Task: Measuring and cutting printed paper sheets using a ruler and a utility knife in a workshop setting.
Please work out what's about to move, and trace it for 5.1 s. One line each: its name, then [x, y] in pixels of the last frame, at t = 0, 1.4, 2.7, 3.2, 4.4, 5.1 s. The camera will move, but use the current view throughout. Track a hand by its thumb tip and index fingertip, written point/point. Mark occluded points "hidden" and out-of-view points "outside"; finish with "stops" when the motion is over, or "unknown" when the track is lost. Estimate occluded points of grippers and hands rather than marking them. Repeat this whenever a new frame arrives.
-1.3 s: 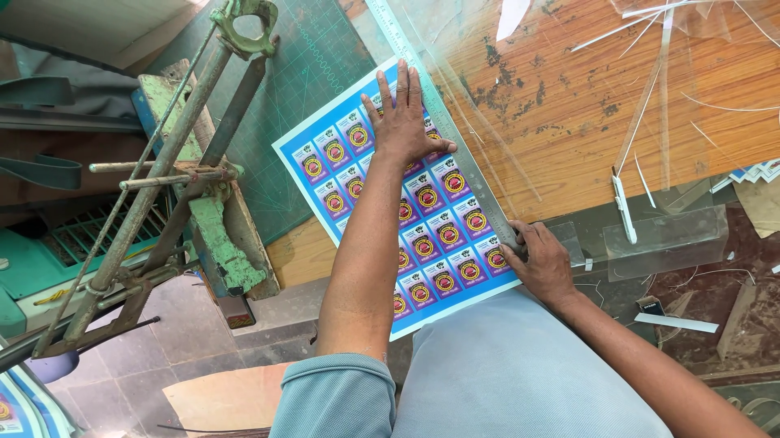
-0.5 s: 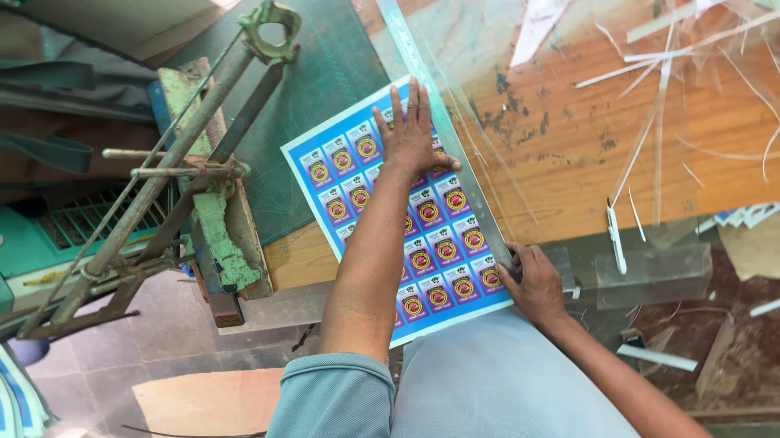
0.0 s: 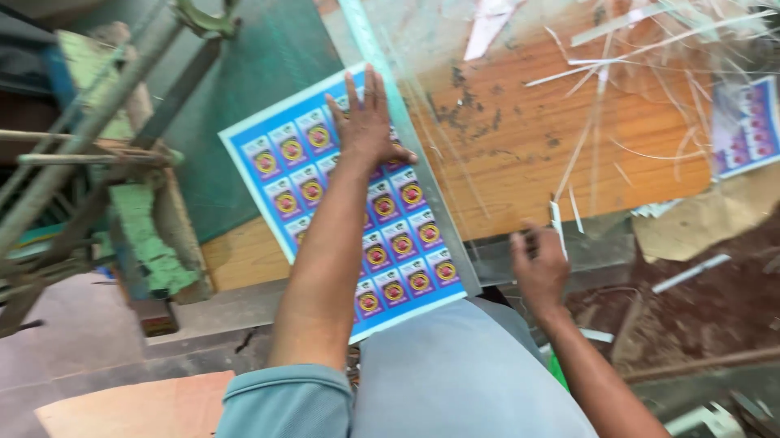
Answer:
blue printed label sheet: [345, 204] [348, 208] [344, 207] [341, 200] [242, 202] [487, 85]
long steel ruler: [408, 144] [401, 129] [410, 145] [412, 152] [405, 131] [405, 131]
white utility knife: [558, 229] [383, 67] [419, 144] [452, 217] [575, 187] [575, 187]
left hand: [414, 167]/[376, 74] [399, 163]/[367, 72] [403, 163]/[366, 69] [404, 158]/[362, 62] [160, 340]/[148, 318] [488, 248]/[467, 216]
right hand: [512, 238]/[524, 223] [385, 83]/[382, 56] [416, 161]/[411, 135] [452, 235]/[445, 209] [458, 260]/[456, 228] [699, 269]/[679, 252]

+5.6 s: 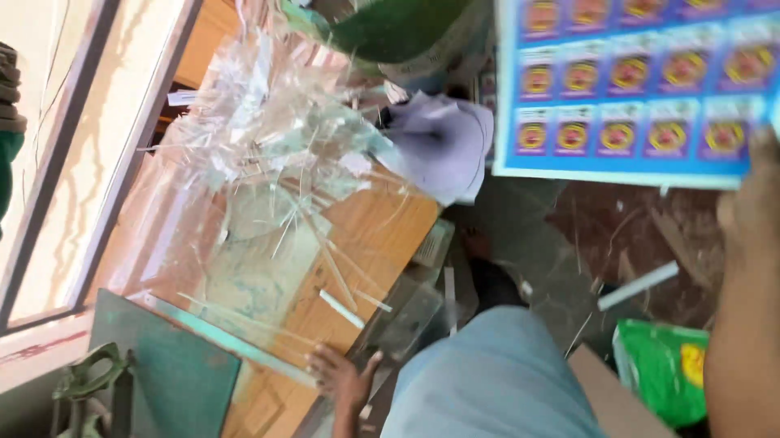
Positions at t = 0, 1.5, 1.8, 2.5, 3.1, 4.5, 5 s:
blue printed label sheet: [634, 49] [467, 230] stops
long steel ruler: [232, 343] [203, 392] [197, 393] outside stops
left hand: [379, 357]/[318, 350] [368, 382]/[303, 375] [324, 425]/[271, 432] outside outside outside unknown

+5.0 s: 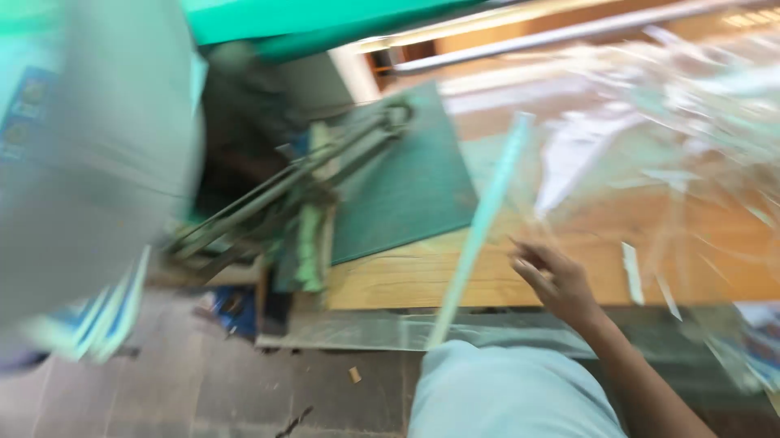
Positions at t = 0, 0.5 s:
blue printed label sheet: [250, 240] [488, 232]
right hand: [521, 264]/[521, 239] [533, 251]/[523, 251]

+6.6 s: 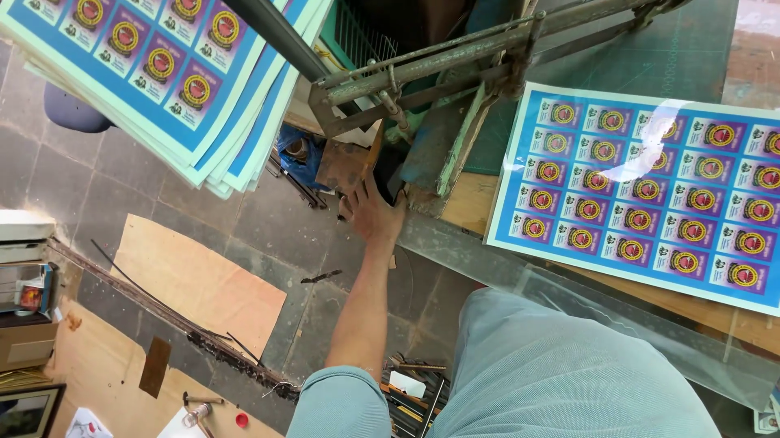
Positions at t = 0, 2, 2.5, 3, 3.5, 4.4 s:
blue printed label sheet: [652, 195] [640, 174] [652, 168] [644, 169] [653, 160] [650, 157]
long steel ruler: hidden hidden [703, 177] [717, 182] stops
left hand: [404, 196]/[366, 167] [476, 188]/[444, 165] [639, 208]/[652, 158] [680, 226]/[717, 152] [687, 229]/[719, 150] [689, 231]/[721, 151]

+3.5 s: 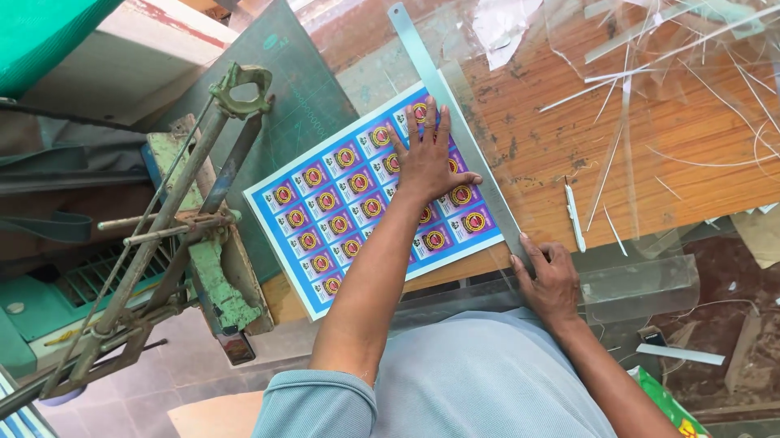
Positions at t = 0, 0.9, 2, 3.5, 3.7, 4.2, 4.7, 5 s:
blue printed label sheet: [378, 197] [369, 201] [369, 200] [357, 186] [351, 185] [346, 183] [350, 185] [347, 190]
long steel ruler: [461, 136] [456, 133] [455, 127] [431, 124] [427, 122] [423, 121] [427, 126] [431, 134]
white utility knife: [574, 217] [574, 217] [574, 217] [469, 106] [441, 93] [435, 96] [441, 106] [459, 135]
left hand: [481, 187]/[443, 110] [484, 187]/[446, 108] [484, 185]/[449, 112] [478, 201]/[437, 118] stops
right hand: [513, 261]/[522, 236] [513, 262]/[521, 239] [512, 259]/[519, 237] [474, 115]/[473, 97] [449, 107]/[447, 83] [441, 115]/[438, 89] [445, 127]/[443, 101] [468, 158]/[459, 131]

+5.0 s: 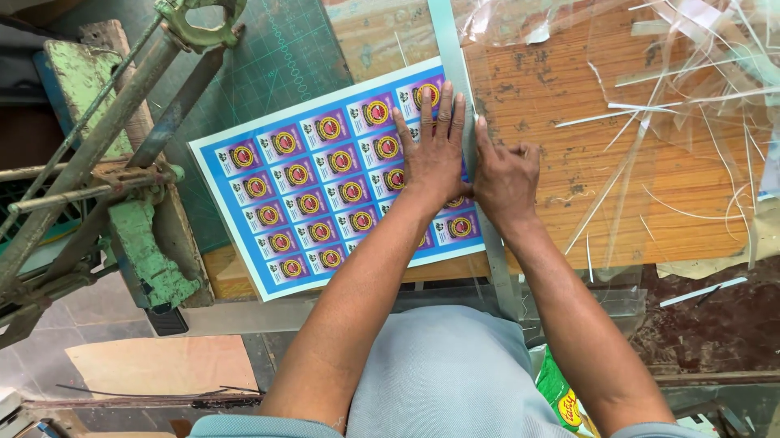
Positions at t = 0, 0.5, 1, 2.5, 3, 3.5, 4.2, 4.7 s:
blue printed label sheet: [341, 183] [342, 180] [349, 186] [365, 187] [357, 181] [363, 182] [380, 169] [369, 194]
long steel ruler: [470, 146] [474, 154] [493, 170] [482, 198] stops
white utility knife: [480, 127] [501, 221] [519, 265] hidden [561, 254] stops
thin laminated paper strip: hidden hidden hidden [518, 97] [614, 128] [758, 119] hidden hidden
left hand: [477, 195]/[456, 95] [478, 201]/[456, 91] [484, 197]/[464, 99] [449, 245]/[444, 186] [443, 243]/[439, 181] [438, 238]/[440, 177] [449, 232]/[448, 165] [408, 225]/[395, 183]
right hand: [483, 154]/[481, 120] [506, 246]/[502, 218] [532, 292]/[531, 265] [540, 178]/[553, 177] [723, 173]/[724, 170] outside [703, 137]/[745, 143] [633, 162]/[660, 164]

